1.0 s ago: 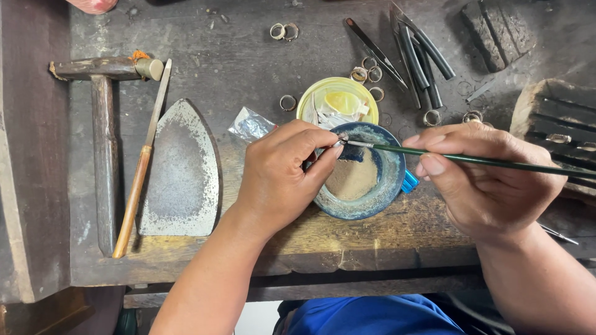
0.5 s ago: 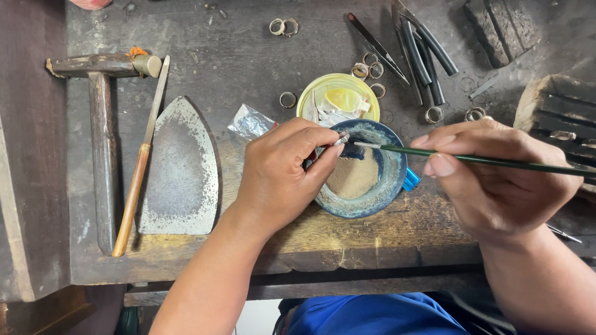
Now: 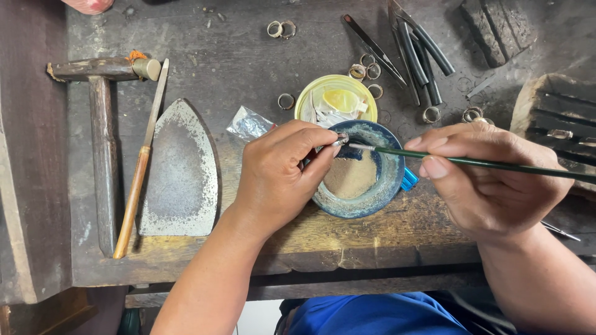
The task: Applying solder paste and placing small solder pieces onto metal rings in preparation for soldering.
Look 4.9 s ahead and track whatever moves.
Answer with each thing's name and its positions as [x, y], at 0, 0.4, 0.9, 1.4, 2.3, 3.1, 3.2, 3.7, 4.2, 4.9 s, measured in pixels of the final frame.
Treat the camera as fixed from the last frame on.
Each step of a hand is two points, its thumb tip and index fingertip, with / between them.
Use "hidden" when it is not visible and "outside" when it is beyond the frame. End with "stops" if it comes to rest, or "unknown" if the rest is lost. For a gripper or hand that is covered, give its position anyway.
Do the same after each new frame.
thin green paintbrush: [475, 162] [478, 164] [479, 166] [477, 169] [478, 172] [550, 207] [453, 192] [494, 111] [456, 113] [454, 115]
patterned silver ring: [342, 140] [344, 140] [344, 140] [344, 140] [343, 140] [330, 138] [331, 138] [328, 146] stops
left hand: [333, 143]/[335, 139] [335, 146]/[337, 140] [338, 146]/[337, 141] [337, 146]/[338, 141] [337, 146]/[336, 142] [326, 145]/[325, 135] [326, 146]/[324, 133] [326, 143]/[325, 133] [328, 143]/[328, 133] [329, 143]/[331, 134]
right hand: [425, 157]/[436, 150] [429, 159]/[442, 151] [432, 162]/[443, 154] [434, 160]/[443, 157] [428, 160]/[437, 158] [541, 215]/[540, 210] [433, 195]/[431, 196] [431, 118]/[435, 122] [410, 125]/[411, 130] [404, 127]/[407, 129]

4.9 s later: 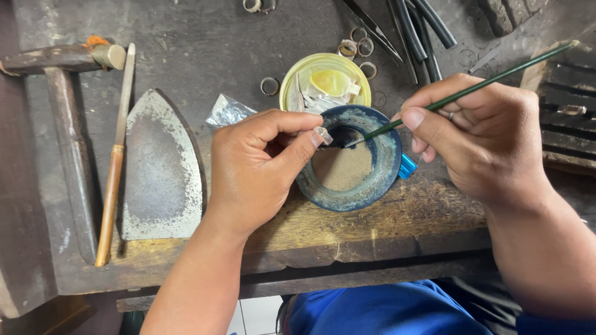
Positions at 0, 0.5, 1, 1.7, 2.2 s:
thin green paintbrush: [458, 95] [493, 149] [494, 157] [488, 168] [462, 124]
right hand: [402, 111]/[405, 113] [442, 145]/[449, 142] [429, 150]/[435, 147] [427, 157]/[435, 151] [409, 149]/[409, 147]

